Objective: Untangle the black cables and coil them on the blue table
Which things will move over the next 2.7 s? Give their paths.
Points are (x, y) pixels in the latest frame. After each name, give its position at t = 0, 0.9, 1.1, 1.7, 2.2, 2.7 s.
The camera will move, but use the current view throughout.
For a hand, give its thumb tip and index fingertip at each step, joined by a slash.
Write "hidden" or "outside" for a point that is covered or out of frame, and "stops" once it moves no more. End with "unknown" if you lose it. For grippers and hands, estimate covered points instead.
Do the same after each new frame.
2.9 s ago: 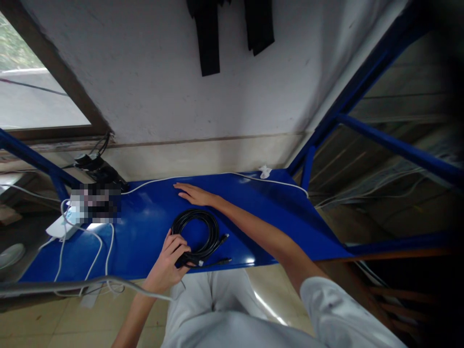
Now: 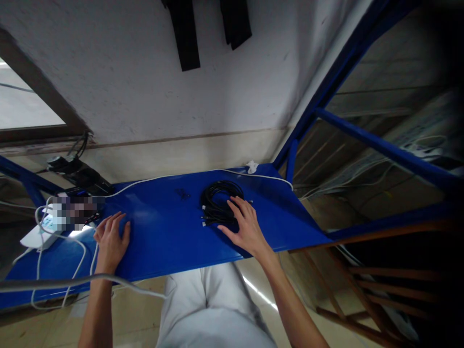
bundle of coiled black cables: (223, 204) (237, 201) stops
right hand: (223, 225)/(228, 200) (239, 214)/(244, 202) (244, 210)/(246, 202) stops

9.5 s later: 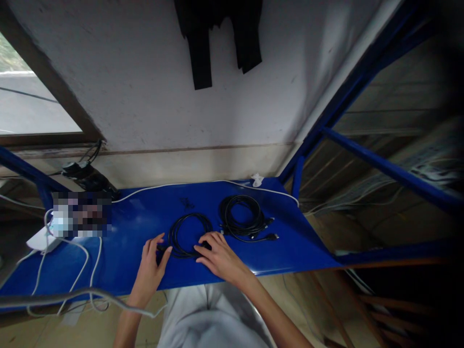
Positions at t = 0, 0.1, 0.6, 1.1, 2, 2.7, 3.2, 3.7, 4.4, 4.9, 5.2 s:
small black twist tie: hidden hidden hidden (193, 203) (195, 235) (195, 232) (195, 232) (197, 213) (202, 234) (216, 240) (216, 238)
left hand: (169, 248)/(164, 235) (171, 246)/(166, 232) (165, 236)/(167, 227) (176, 233)/(179, 222) (191, 240)/(195, 237) (189, 238)/(192, 234) (189, 238)/(194, 234) (185, 235)/(189, 231) (192, 240)/(198, 233) (195, 223)/(195, 224) (181, 215)/(185, 212)
right hand: (198, 261)/(194, 249) (197, 259)/(195, 241) (193, 208)/(190, 203) (195, 204)/(195, 204) (197, 237)/(198, 239) (200, 234)/(200, 232) (200, 233)/(196, 230) (199, 213)/(198, 209) (205, 236)/(205, 237) (218, 242)/(219, 245) (220, 240)/(219, 240)

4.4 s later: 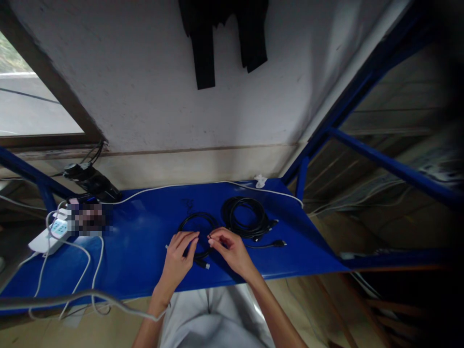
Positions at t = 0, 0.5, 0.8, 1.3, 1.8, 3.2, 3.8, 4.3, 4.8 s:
small black twist tie: (206, 237) (220, 242) (220, 240) (204, 261) (221, 251) (209, 254) (211, 255) stops
left hand: (195, 243)/(201, 236) (198, 224)/(199, 226) (184, 217)/(188, 214) (189, 261)/(197, 256) (193, 263)/(201, 256) (206, 257)/(210, 245) (208, 256)/(212, 257) (209, 257)/(213, 253) (209, 256)/(212, 251)
right hand: (209, 239)/(209, 240) (222, 245)/(223, 248) (224, 243)/(223, 243) (207, 268)/(202, 269) (225, 255)/(220, 258) (212, 259)/(207, 258) (213, 258)/(218, 250) (214, 257)/(222, 255) (218, 253)/(225, 255)

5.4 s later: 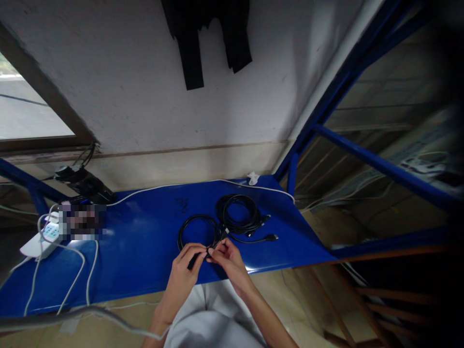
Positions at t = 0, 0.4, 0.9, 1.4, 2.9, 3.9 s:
coiled black cable: (199, 236) (200, 236) (199, 236) (199, 236) (195, 240) (173, 246)
small black twist tie: (207, 250) (208, 250) (209, 250) (210, 250) (203, 258) (178, 263)
left hand: (202, 254)/(207, 253) (202, 258)/(207, 255) (206, 250)/(210, 250) (208, 247)/(211, 247) (201, 252)/(198, 257) (173, 267)/(180, 261)
right hand: (210, 249)/(219, 247) (211, 248)/(218, 247) (211, 252)/(219, 249) (210, 254)/(218, 246) (201, 262)/(208, 253) (180, 268)/(184, 251)

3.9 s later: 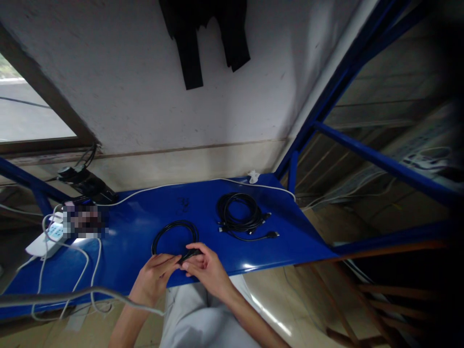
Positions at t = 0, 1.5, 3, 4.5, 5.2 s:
bundle of coiled black cables: (240, 213) (241, 213) (240, 212) (240, 212) (249, 202)
coiled black cable: (175, 244) (151, 238) stops
coiled black cable: hidden (262, 194) (218, 237) (201, 244) (203, 243)
left hand: (175, 265)/(182, 259) (236, 223)/(239, 222) (200, 230)/(199, 213) (207, 263)/(200, 260) (181, 211)/(182, 207)
right hand: (182, 265)/(186, 249) (270, 190)/(267, 185) (224, 229)/(234, 237) (213, 273)/(211, 249) (239, 221)/(242, 212)

